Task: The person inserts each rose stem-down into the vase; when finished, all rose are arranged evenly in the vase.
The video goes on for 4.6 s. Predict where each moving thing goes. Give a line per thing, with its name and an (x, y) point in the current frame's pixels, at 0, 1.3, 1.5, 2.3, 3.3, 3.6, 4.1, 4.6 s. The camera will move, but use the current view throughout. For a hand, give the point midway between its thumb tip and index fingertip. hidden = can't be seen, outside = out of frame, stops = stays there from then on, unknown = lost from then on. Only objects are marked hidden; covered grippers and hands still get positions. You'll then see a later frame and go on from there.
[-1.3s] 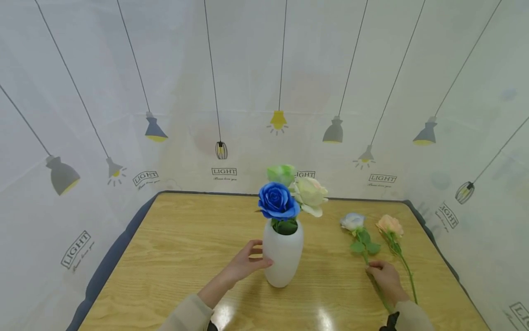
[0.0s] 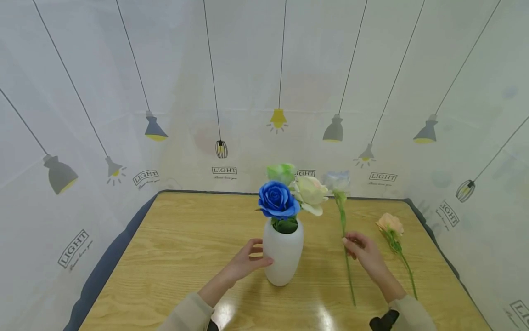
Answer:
pale blue rose: (336, 182) (394, 148) (407, 146) (458, 135) (299, 140) (293, 148) (307, 168) (302, 186)
right hand: (340, 235) (349, 214) (353, 208) (366, 187) (296, 205) (294, 214) (292, 224) (298, 212)

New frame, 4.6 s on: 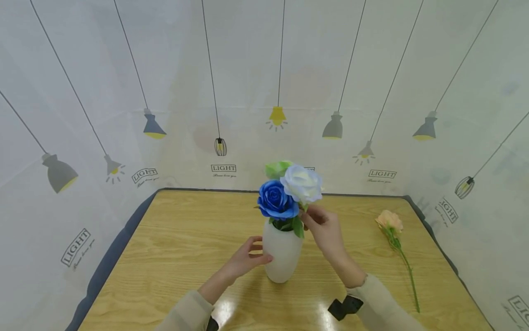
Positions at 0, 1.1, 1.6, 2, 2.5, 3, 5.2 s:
pale blue rose: (302, 184) (290, 190) (298, 190) stops
peach rose: (389, 222) (389, 222) (389, 222) (389, 222) (389, 222) (389, 222) (379, 201)
right hand: (298, 209) (288, 216) (299, 215) (326, 216) (360, 225) (380, 239) (367, 243)

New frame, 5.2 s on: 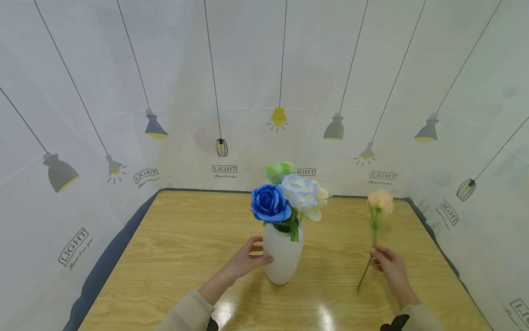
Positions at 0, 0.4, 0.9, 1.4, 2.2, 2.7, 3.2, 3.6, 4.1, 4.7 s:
peach rose: (380, 202) (379, 190) (375, 175) (380, 164) (410, 145) (406, 140) (363, 172) (356, 165) (344, 137) (334, 147)
right hand: (368, 244) (360, 238) (353, 231) (347, 224) (349, 206) (331, 203) (307, 218) (306, 218) (310, 206) (304, 214)

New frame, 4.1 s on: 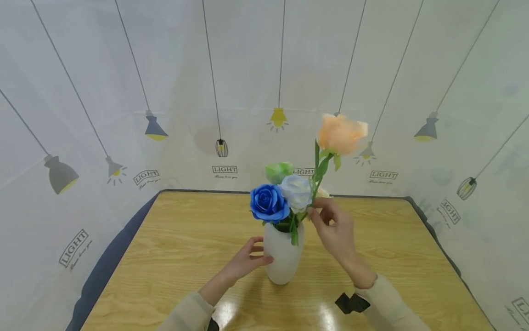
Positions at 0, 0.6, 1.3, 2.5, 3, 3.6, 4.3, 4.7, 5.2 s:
peach rose: (341, 135) (331, 146) (339, 169) (366, 219) (364, 203) (347, 181) (324, 189) (335, 206) (331, 211)
right hand: (309, 206) (303, 213) (296, 223) (307, 224) (316, 214) (308, 208) (298, 224) (301, 224) (304, 231)

